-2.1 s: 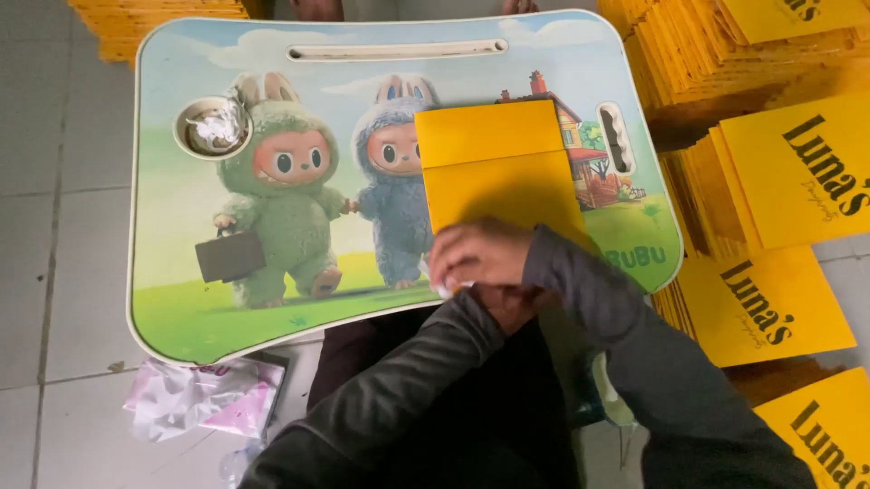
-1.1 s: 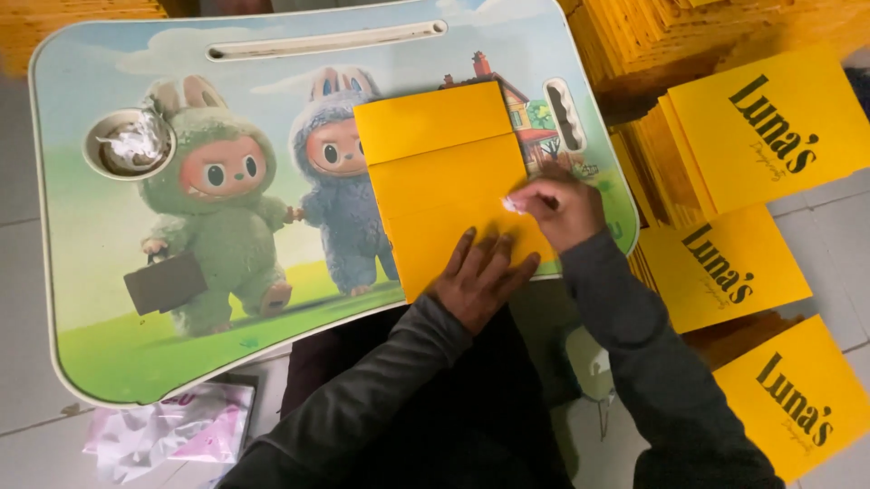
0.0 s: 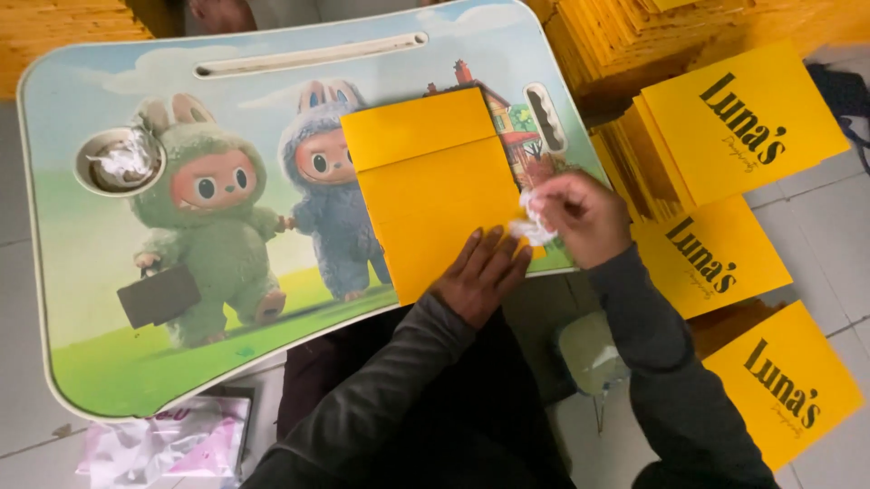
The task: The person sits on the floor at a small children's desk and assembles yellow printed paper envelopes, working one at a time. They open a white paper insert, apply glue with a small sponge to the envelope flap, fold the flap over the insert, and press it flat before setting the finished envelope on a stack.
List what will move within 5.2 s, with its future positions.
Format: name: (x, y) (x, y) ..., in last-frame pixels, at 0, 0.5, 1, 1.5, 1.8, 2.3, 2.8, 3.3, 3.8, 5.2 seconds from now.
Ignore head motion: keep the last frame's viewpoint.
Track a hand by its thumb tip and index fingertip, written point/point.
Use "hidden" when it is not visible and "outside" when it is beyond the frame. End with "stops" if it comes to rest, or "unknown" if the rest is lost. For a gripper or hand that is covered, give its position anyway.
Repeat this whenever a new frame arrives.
yellow Luna's envelope: (438, 190) (450, 188) (455, 198) (456, 195) (542, 174) (829, 352) (819, 360) (809, 360) (827, 360) (819, 387)
crumpled white tissue: (533, 220) (517, 150) hidden hidden hidden hidden hidden hidden hidden hidden
left hand: (520, 265)/(532, 249) (521, 262)/(529, 248) (504, 291)/(512, 226) (472, 290)/(493, 236) (476, 262)/(503, 207) (661, 318)/(650, 302) (738, 333)/(739, 312) (693, 357)/(746, 314) (711, 362)/(754, 309) (516, 294)/(463, 221)
right hand: (539, 204)/(538, 191) (511, 131)/(513, 121) (536, 358)/(536, 343) (541, 318)/(534, 300) (579, 314)/(584, 268) (810, 415)/(866, 413) (818, 395)/(855, 405) (821, 389)/(848, 400) (840, 400)/outside (654, 317)/(673, 269)

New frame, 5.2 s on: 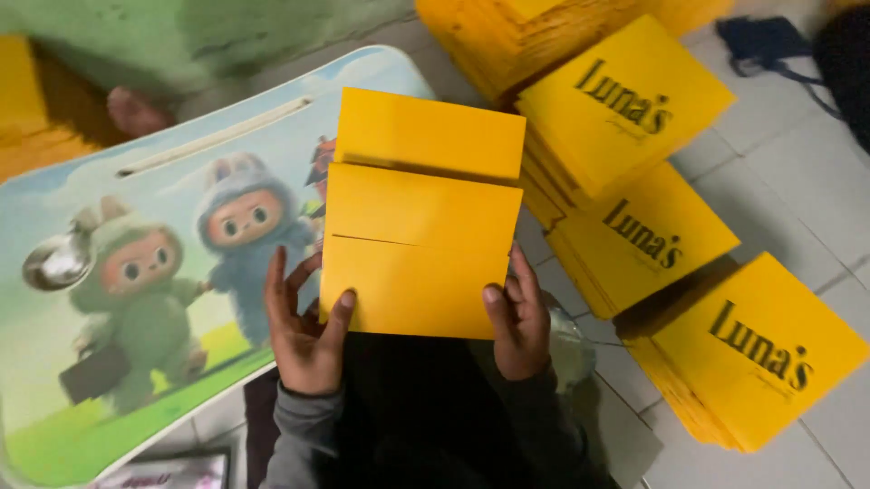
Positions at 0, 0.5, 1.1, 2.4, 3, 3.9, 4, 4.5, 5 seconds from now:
yellow Luna's envelope: (421, 231) (307, 265) (334, 270) (357, 276) (372, 281) (363, 290) (362, 293) stops
gray cardboard insert: hidden hidden hidden hidden (605, 421) (385, 286) (390, 276) (386, 297) (384, 297)
left hand: (351, 303)/(283, 251) (209, 308)/(245, 289) (295, 326)/(289, 315) (346, 268)/(324, 238) (361, 275)/(340, 243) (262, 267)/(266, 239) (259, 268)/(264, 240) (303, 301)/(266, 262) (319, 324)/(292, 285)
right hand: (491, 297)/(514, 249) (426, 315)/(413, 314) (388, 341)/(422, 262) (598, 386)/(633, 365) (650, 452)/(670, 447) (397, 284)/(398, 229) (412, 259)/(421, 191) (398, 289)/(383, 247) (399, 316)/(387, 267)

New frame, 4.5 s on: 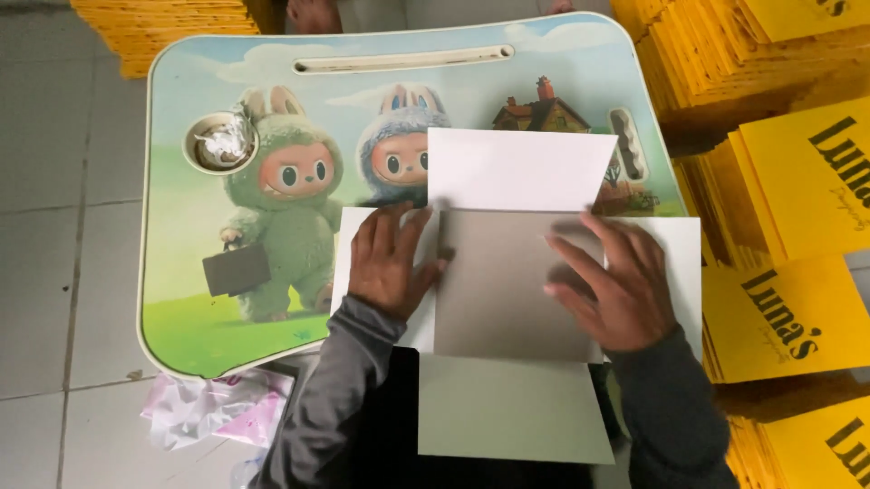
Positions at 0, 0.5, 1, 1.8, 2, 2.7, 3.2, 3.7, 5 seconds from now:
yellow Luna's envelope: (514, 283) (510, 282) (509, 282) (504, 272) (505, 272) (508, 268) (511, 268) (516, 267) (498, 271)
gray cardboard insert: (514, 284) (508, 283) (506, 282) (504, 272) (505, 272) (511, 266) (514, 264) (517, 265) (499, 268)
small glue applicator stick: (690, 365) (690, 365) (690, 365) (690, 365) (690, 365) (690, 365) (690, 365) (690, 365) (682, 400)
left hand: (444, 262)/(428, 212) (454, 291)/(441, 244) (455, 291)/(440, 240) (458, 288)/(451, 238) (457, 291)/(456, 245) (530, 308)/(522, 262) (539, 306)/(524, 256) (541, 298)/(534, 259) (542, 309)/(563, 259)
right hand: (550, 287)/(550, 239) (535, 312)/(539, 259) (541, 308)/(544, 255) (553, 300)/(552, 250) (552, 302)/(551, 251) (812, 371)/(824, 357) (649, 452)/(653, 444) (714, 438)/(711, 421) (726, 413)/(717, 408)

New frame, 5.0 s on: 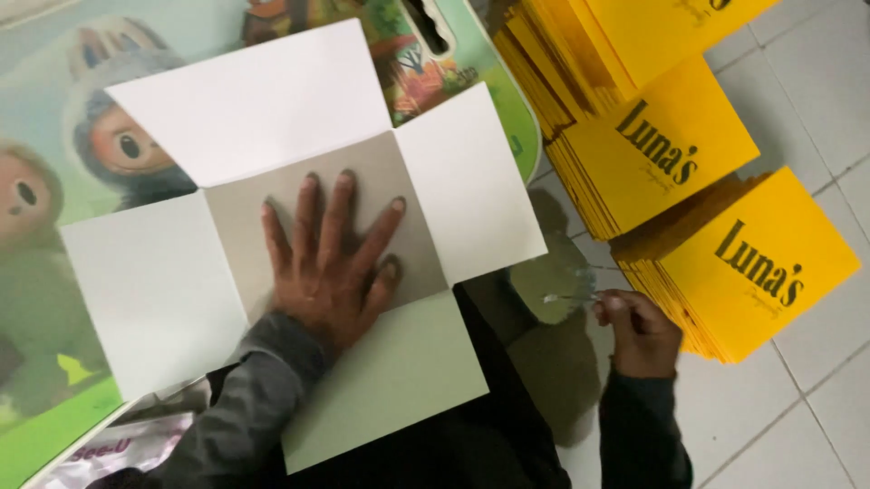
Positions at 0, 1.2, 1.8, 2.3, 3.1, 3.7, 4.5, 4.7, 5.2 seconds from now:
yellow Luna's envelope: (324, 242) (301, 250) (302, 247) stops
gray cardboard insert: (324, 238) (297, 247) (298, 244) stops
small glue applicator stick: (576, 299) (477, 116) (474, 113) (522, 181) (537, 237) (540, 254) (474, 290) (443, 286) (470, 307)
left hand: (394, 267)/(396, 204) (404, 268)/(412, 195) (403, 264)/(414, 192) (409, 263)/(418, 191) (413, 261)/(422, 192) (413, 259)/(421, 188) (409, 262)/(413, 188) stops
right hand: (612, 303)/(605, 300) (504, 89)/(503, 104) (498, 84)/(497, 99) (548, 151)/(539, 178) (579, 218)/(552, 241) (592, 251)/(557, 260) (521, 312)/(502, 304) (488, 305)/(466, 297) (528, 322)/(509, 302)

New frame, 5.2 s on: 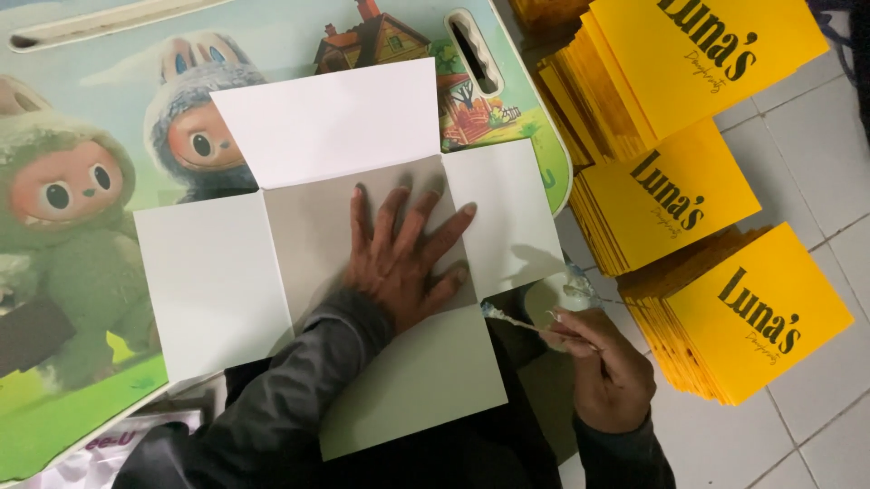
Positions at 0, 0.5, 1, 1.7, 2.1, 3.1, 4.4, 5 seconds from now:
yellow Luna's envelope: (367, 247) (380, 258) (370, 269) (379, 250) (383, 241) (381, 259) (390, 256) (395, 253)
gray cardboard insert: (364, 244) (377, 258) (339, 265) (337, 240) (335, 229) (332, 249) (341, 239) hidden
small glue applicator stick: (517, 322) (612, 289) (457, 215) (598, 306) (584, 301) (592, 270) (245, 199) (188, 198)
left hand: (459, 275)/(470, 208) (436, 265)/(429, 195) (407, 248)/(403, 212) (436, 287)/(417, 208) (442, 297)/(421, 207) (441, 301)/(401, 219) (432, 302)/(408, 225) (432, 301)/(406, 229)
right hand: (573, 339)/(557, 318) (638, 272)/(624, 287) (477, 157)/(466, 188) (618, 310)/(618, 304) (575, 306)/(577, 299) (662, 270)/(647, 271) (259, 167)/(259, 170) (190, 174)/(198, 179)

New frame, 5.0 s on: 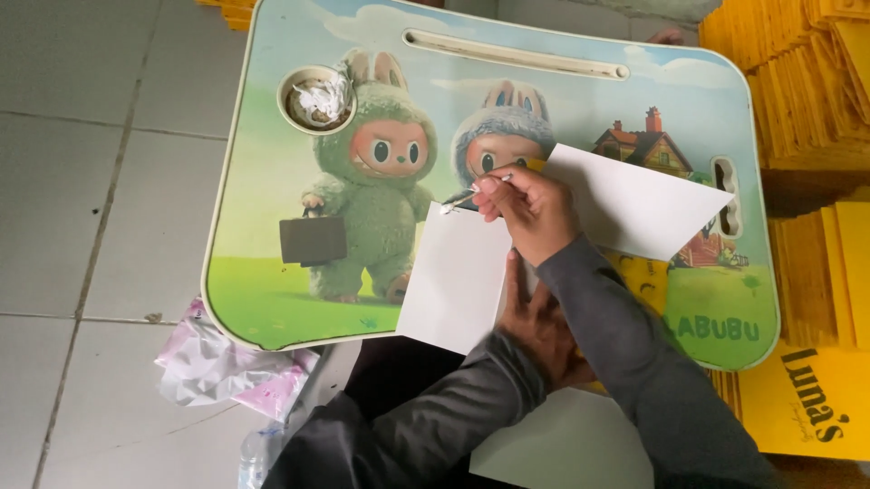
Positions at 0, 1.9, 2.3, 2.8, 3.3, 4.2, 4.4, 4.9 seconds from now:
yellow Luna's envelope: (585, 307) (584, 304) (572, 294) (568, 298) (570, 302) (579, 314) stops
gray cardboard insert: hidden (556, 265) (543, 252) (539, 258) (542, 269) (551, 304) hidden hidden
small glue applicator stick: (469, 197) (425, 313) (469, 330) (480, 340) (552, 274) (626, 263) (623, 263) (617, 263)
left hand: (604, 364)/(606, 292) (599, 323)/(610, 290) (521, 286)/(527, 291) (573, 380)/(582, 373) (620, 368)/(603, 318) (469, 241)/(499, 233) (535, 281)/(541, 258) (582, 305)/(569, 247)
right hand: (487, 182)/(481, 186) (441, 293)/(433, 305) (468, 314)/(470, 325) (483, 323)/(486, 335) (598, 270)/(587, 275) (684, 248)/(661, 254) stops

